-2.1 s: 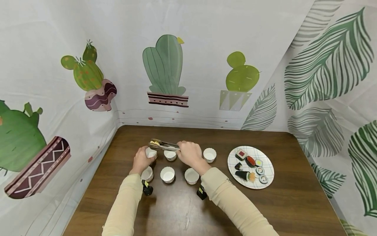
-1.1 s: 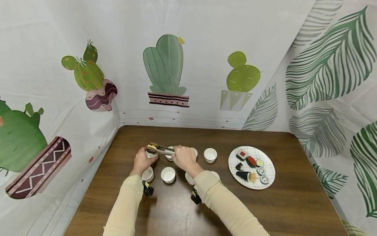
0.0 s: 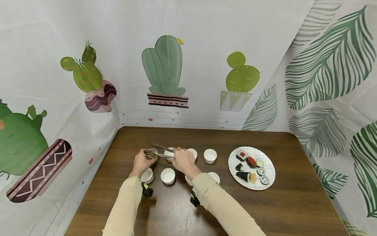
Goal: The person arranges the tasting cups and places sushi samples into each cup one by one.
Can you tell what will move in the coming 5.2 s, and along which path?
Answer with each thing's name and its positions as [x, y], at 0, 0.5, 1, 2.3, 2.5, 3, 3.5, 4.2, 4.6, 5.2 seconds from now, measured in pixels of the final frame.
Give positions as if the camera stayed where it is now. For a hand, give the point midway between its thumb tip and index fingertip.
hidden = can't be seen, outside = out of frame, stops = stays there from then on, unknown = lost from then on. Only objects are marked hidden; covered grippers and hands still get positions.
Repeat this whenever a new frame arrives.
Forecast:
metal tongs: [163, 152] [166, 150] [171, 149] [205, 150] [210, 152] [232, 151] [248, 156] [258, 161] stops
right hand: [175, 156] [179, 152] [184, 151] [218, 154] [224, 156] [244, 157] [261, 163] [272, 169] stops

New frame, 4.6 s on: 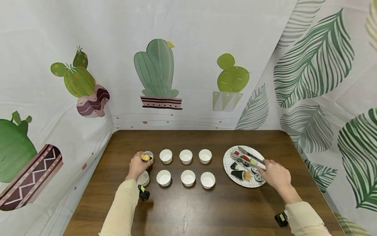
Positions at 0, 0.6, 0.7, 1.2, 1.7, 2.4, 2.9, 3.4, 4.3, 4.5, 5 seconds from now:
metal tongs: [250, 159] [250, 159] [250, 159] [250, 159] [250, 159] [249, 158] [249, 158] [249, 158] [249, 158] [248, 157] [244, 152]
square sushi roll with red center: [236, 155] [236, 155] [236, 155] [236, 155] [236, 155] [236, 155] [236, 155] [236, 155] [236, 153] [236, 152] [232, 146]
left hand: [148, 157] [147, 157] [147, 157] [151, 152] [162, 150] [168, 154] stops
right hand: [264, 167] [263, 167] [263, 167] [264, 167] [263, 168] [263, 169] [263, 168] [262, 167] [263, 168] [262, 166] [259, 159]

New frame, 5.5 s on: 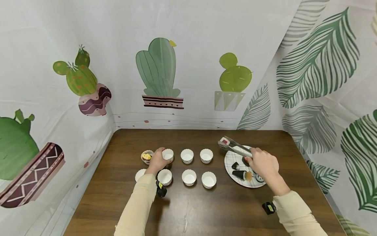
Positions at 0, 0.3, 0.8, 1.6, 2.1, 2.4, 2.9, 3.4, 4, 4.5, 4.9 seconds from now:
metal tongs: [237, 148] [230, 146] [217, 145] [197, 149] [186, 151] [182, 151] [180, 154] [178, 155] [181, 154] [186, 152] [193, 153]
square sushi roll with red center: [224, 142] [217, 141] [204, 140] [184, 144] [174, 147] [170, 148] [169, 151] [167, 153] stops
right hand: [251, 156] [244, 153] [230, 150] [210, 152] [200, 155] [196, 155] [194, 158] [192, 158] [193, 156] [199, 157] [206, 158]

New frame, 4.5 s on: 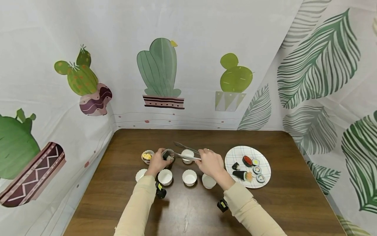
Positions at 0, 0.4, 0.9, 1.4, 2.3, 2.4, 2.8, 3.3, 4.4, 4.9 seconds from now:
metal tongs: [187, 152] [194, 154] [209, 154] [221, 157] [253, 166] [256, 167] [262, 169] stops
right hand: [199, 157] [206, 158] [221, 160] [234, 164] [268, 175] [272, 176] [278, 180] stops

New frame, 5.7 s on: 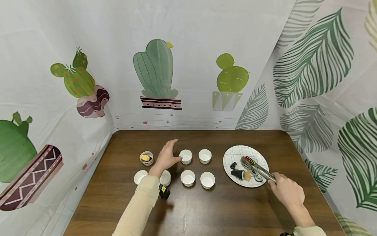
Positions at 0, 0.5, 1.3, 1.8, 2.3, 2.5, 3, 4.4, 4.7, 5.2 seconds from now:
metal tongs: [259, 169] [259, 169] [259, 169] [255, 168] [249, 164] [247, 163] [235, 159] [204, 156] [200, 157] [198, 157]
red roe sushi piece: [246, 161] [245, 161] [244, 160] [240, 158] [235, 155] [232, 154] [221, 152] [191, 152] [187, 154] [185, 154]
left hand: [180, 149] [188, 152] [188, 155] stops
right hand: [274, 180] [274, 180] [273, 179] [270, 178] [263, 174] [260, 172] [249, 167] [217, 161] [214, 162] [212, 162]

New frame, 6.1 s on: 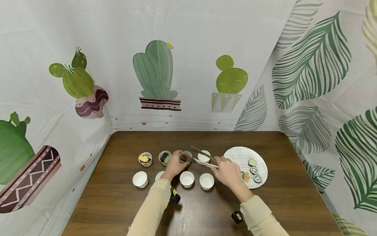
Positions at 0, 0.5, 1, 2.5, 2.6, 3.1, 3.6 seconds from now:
metal tongs: [203, 159] [212, 161] [222, 164] [262, 168] [264, 169] [264, 170] [261, 168]
right hand: [216, 163] [224, 166] [235, 171] [278, 179] stops

